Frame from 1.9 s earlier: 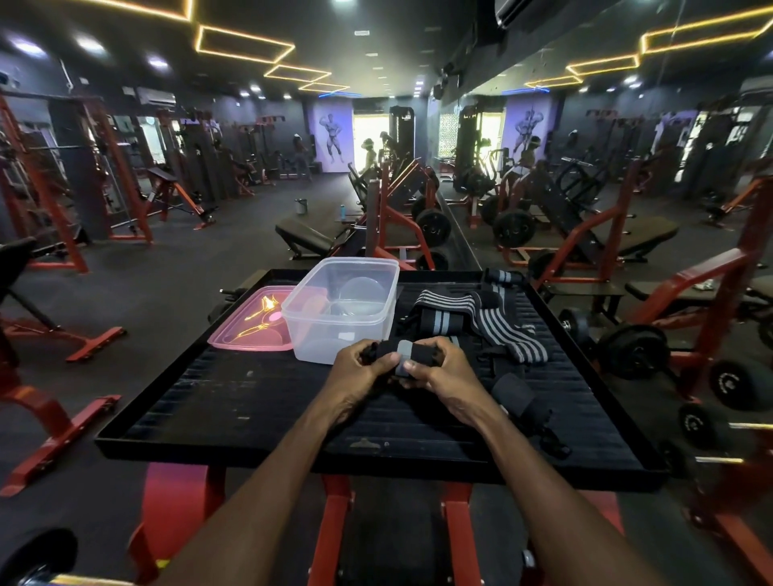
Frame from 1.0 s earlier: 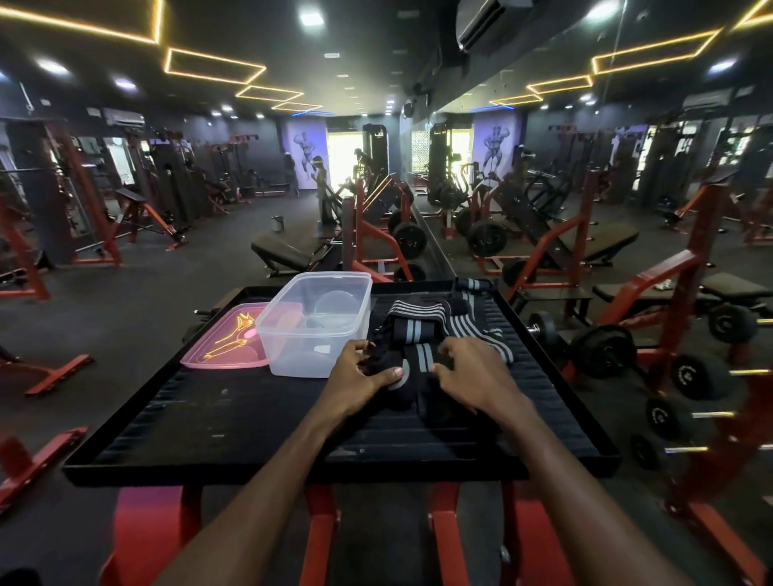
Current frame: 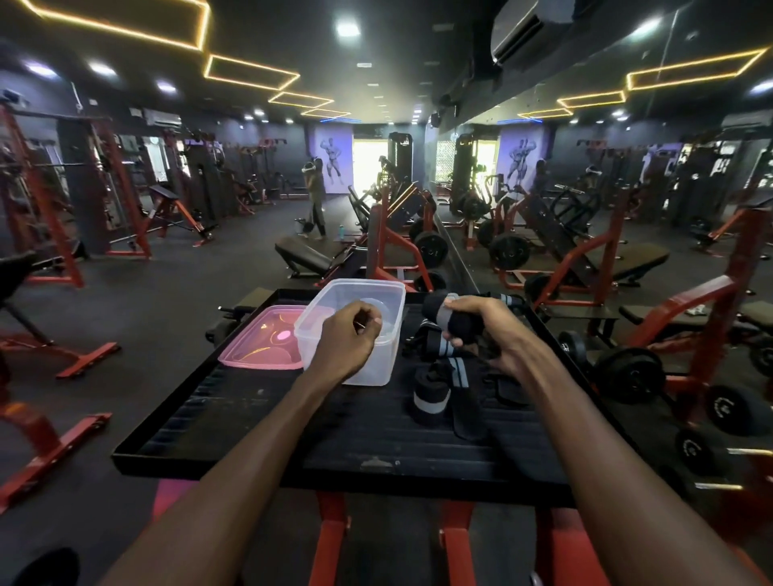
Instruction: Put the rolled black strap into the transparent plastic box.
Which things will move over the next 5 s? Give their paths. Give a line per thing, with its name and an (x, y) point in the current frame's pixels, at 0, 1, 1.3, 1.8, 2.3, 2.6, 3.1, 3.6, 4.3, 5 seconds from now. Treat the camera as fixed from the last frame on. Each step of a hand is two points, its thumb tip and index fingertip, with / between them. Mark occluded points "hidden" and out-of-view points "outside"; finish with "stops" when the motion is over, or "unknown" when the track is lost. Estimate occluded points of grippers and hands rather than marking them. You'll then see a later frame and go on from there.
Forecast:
rolled black strap with grey band: (431, 394) (431, 394) (431, 394) (431, 394) (431, 394) (431, 394) (431, 391) (428, 308) (365, 309) (362, 311)
rolled black strap with grey band: (452, 315) (336, 309) (330, 306) (333, 314) (333, 310) (328, 314) (332, 310) (327, 314) (334, 313) (338, 313)
left hand: (376, 322)/(380, 321) (314, 319)/(303, 290) (326, 311)/(310, 293) (324, 312)/(322, 307) (328, 310)/(320, 300) (347, 299)/(341, 288) (374, 310)/(372, 311) (346, 287)/(350, 296) (341, 298)/(338, 292) (338, 303)/(337, 294)
right hand: (444, 304)/(441, 311) (334, 313)/(348, 296) (326, 309)/(341, 295) (334, 315)/(345, 300) (332, 306)/(349, 280) (373, 289)/(372, 290) (410, 393)/(434, 380) (426, 312)/(422, 306) (359, 303)/(362, 293) (360, 307)/(372, 290)

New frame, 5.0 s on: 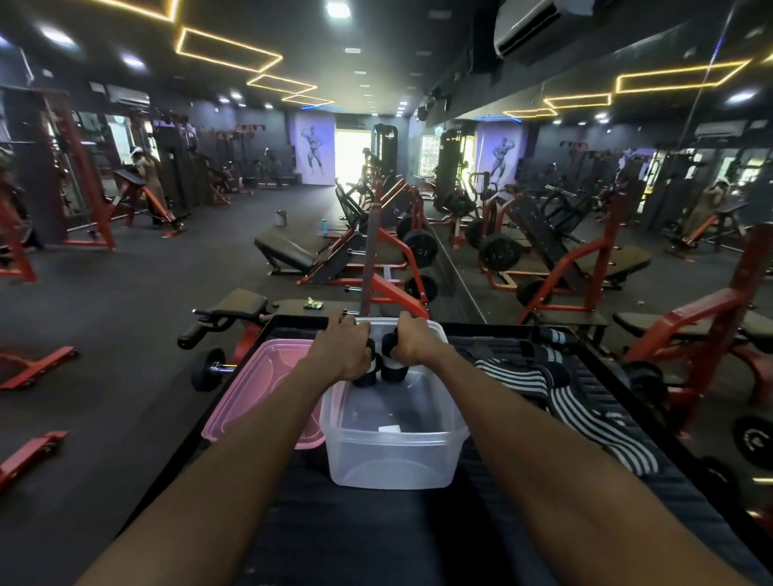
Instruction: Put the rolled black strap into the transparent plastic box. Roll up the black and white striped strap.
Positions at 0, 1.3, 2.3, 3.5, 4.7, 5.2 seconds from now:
black and white striped strap: hidden (525, 381) (551, 355) (577, 368) (585, 370) (602, 390)
black and white striped strap: hidden (591, 419) (649, 437) (663, 426) (651, 378) (657, 408)
left hand: (364, 349)/(360, 335) (505, 390)/(503, 391) (561, 336)/(555, 361) (589, 370)/(545, 333) (601, 438)/(583, 418) (522, 342)/(553, 368)
right hand: (391, 354)/(403, 328) (530, 408)/(527, 381) (566, 351)/(573, 359) (600, 388)/(574, 351) (629, 339)/(601, 329) (641, 338)/(644, 349)

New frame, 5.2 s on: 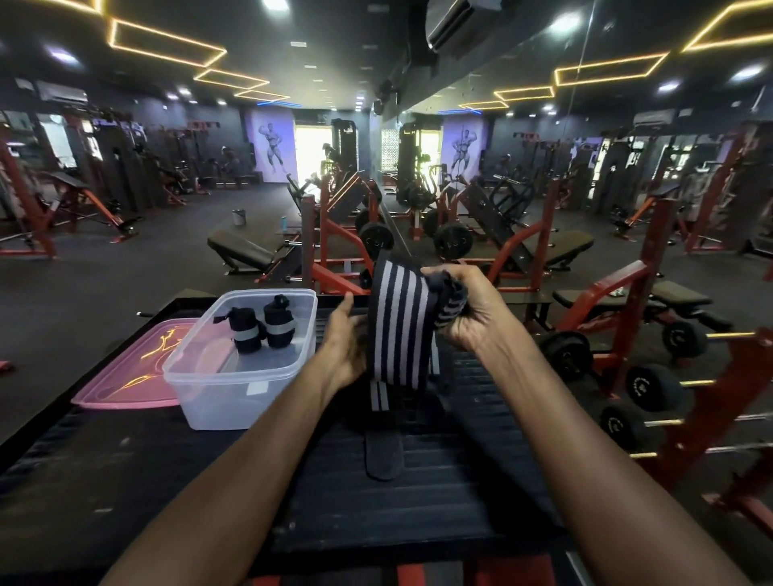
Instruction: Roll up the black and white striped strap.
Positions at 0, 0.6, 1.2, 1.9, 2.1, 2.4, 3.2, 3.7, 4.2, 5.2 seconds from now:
black and white striped strap: (411, 326) (408, 450) (404, 461) (402, 452) (392, 429) (394, 436) (469, 364) (458, 342) (427, 368) (420, 471)
black and white striped strap: (405, 324) (362, 450) (370, 439) (356, 464) (334, 450) (336, 457) (336, 461) (340, 466) stops
left hand: (357, 294)/(389, 315) (365, 369)/(391, 358) (360, 376)/(382, 372) (379, 317)/(384, 335) (363, 339)/(358, 341) (378, 352)/(352, 355) (389, 384)/(367, 360) (422, 344)/(424, 277) (406, 343)/(418, 341) (405, 350)/(396, 353)
right hand: (422, 277)/(412, 283) (403, 328)/(386, 379) (423, 326)/(430, 350) (386, 367)/(372, 339) (392, 384)/(395, 377) (374, 381)/(387, 385) (481, 315)/(465, 295) (462, 295)/(454, 296) (427, 328)/(425, 321) (403, 355)/(400, 350)

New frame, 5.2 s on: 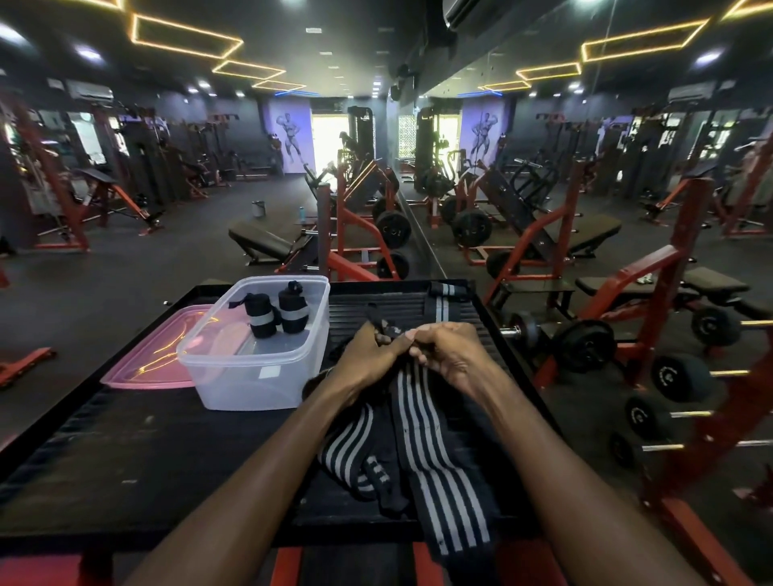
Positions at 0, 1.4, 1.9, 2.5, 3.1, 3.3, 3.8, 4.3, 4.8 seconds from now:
black and white striped strap: (429, 453) (432, 438) (432, 437) (434, 440) (441, 440) (440, 438) (434, 432) (426, 421) (430, 415)
left hand: (414, 334)/(406, 337) (416, 336)/(417, 326) (418, 336)/(419, 329) (421, 339)/(421, 332) (423, 337)/(423, 335) (422, 344)/(424, 333) stops
right hand: (413, 339)/(410, 335) (428, 332)/(425, 328) (428, 337)/(426, 330) (429, 336)/(426, 330) (432, 344)/(429, 331) (434, 335)/(429, 333) (433, 330)/(427, 340) (431, 338)/(425, 336) (432, 335)/(429, 329)

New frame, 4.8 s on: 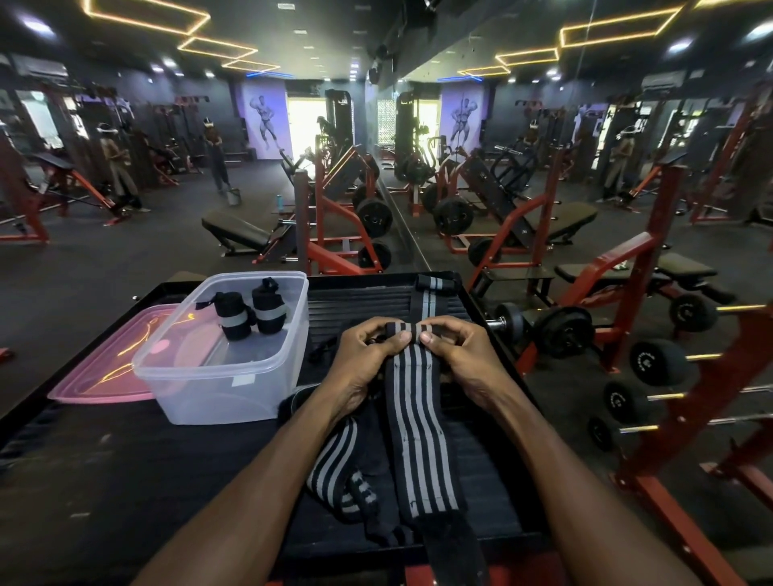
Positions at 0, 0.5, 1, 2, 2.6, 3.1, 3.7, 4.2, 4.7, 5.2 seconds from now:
black and white striped strap: (419, 423) (423, 407) (419, 392) (415, 381) (413, 375) (413, 366) (413, 350) (413, 340) stops
left hand: (410, 334)/(410, 329) (413, 340)/(414, 323) (410, 333)/(410, 332) (412, 332)/(404, 334) (413, 345)/(410, 335) (413, 343)/(410, 330) (412, 336)/(391, 327) (414, 342)/(409, 329) (417, 345)/(414, 329) (411, 349)/(407, 333)

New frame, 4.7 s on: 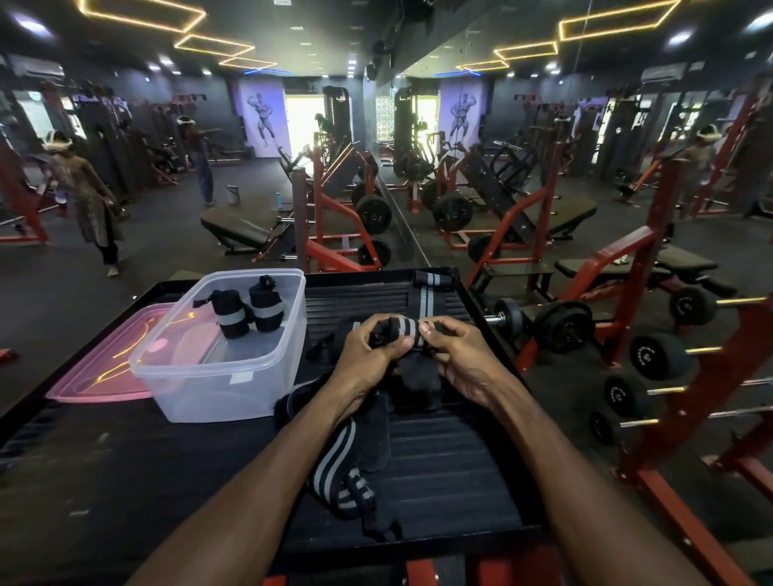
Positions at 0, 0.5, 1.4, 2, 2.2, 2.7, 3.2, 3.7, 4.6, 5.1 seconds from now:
black and white striped strap: (402, 335) (404, 336) (412, 335) (422, 338) (439, 348) (477, 384) (453, 402) (444, 420) stops
black and white striped strap: (335, 459) (335, 459) (335, 459) (335, 459) (335, 459) (324, 453) (315, 456) (310, 401) (353, 366) (309, 326)
left hand: (414, 341)/(411, 325) (408, 345)/(404, 329) (408, 344)/(403, 328) (397, 343)/(402, 318) (393, 333)/(402, 321) (354, 386)/(349, 360) (324, 357)/(334, 358) (318, 307)/(326, 314) (349, 408)/(360, 394) (280, 283)/(288, 279)
right hand: (420, 331)/(416, 325) (417, 327)/(411, 327) (412, 352)/(413, 331) (426, 349)/(425, 351) (436, 356)/(444, 355) (464, 396)/(497, 375) (438, 380)/(477, 365) (339, 434)/(338, 410) (417, 305)/(417, 320) (388, 352)/(383, 301)

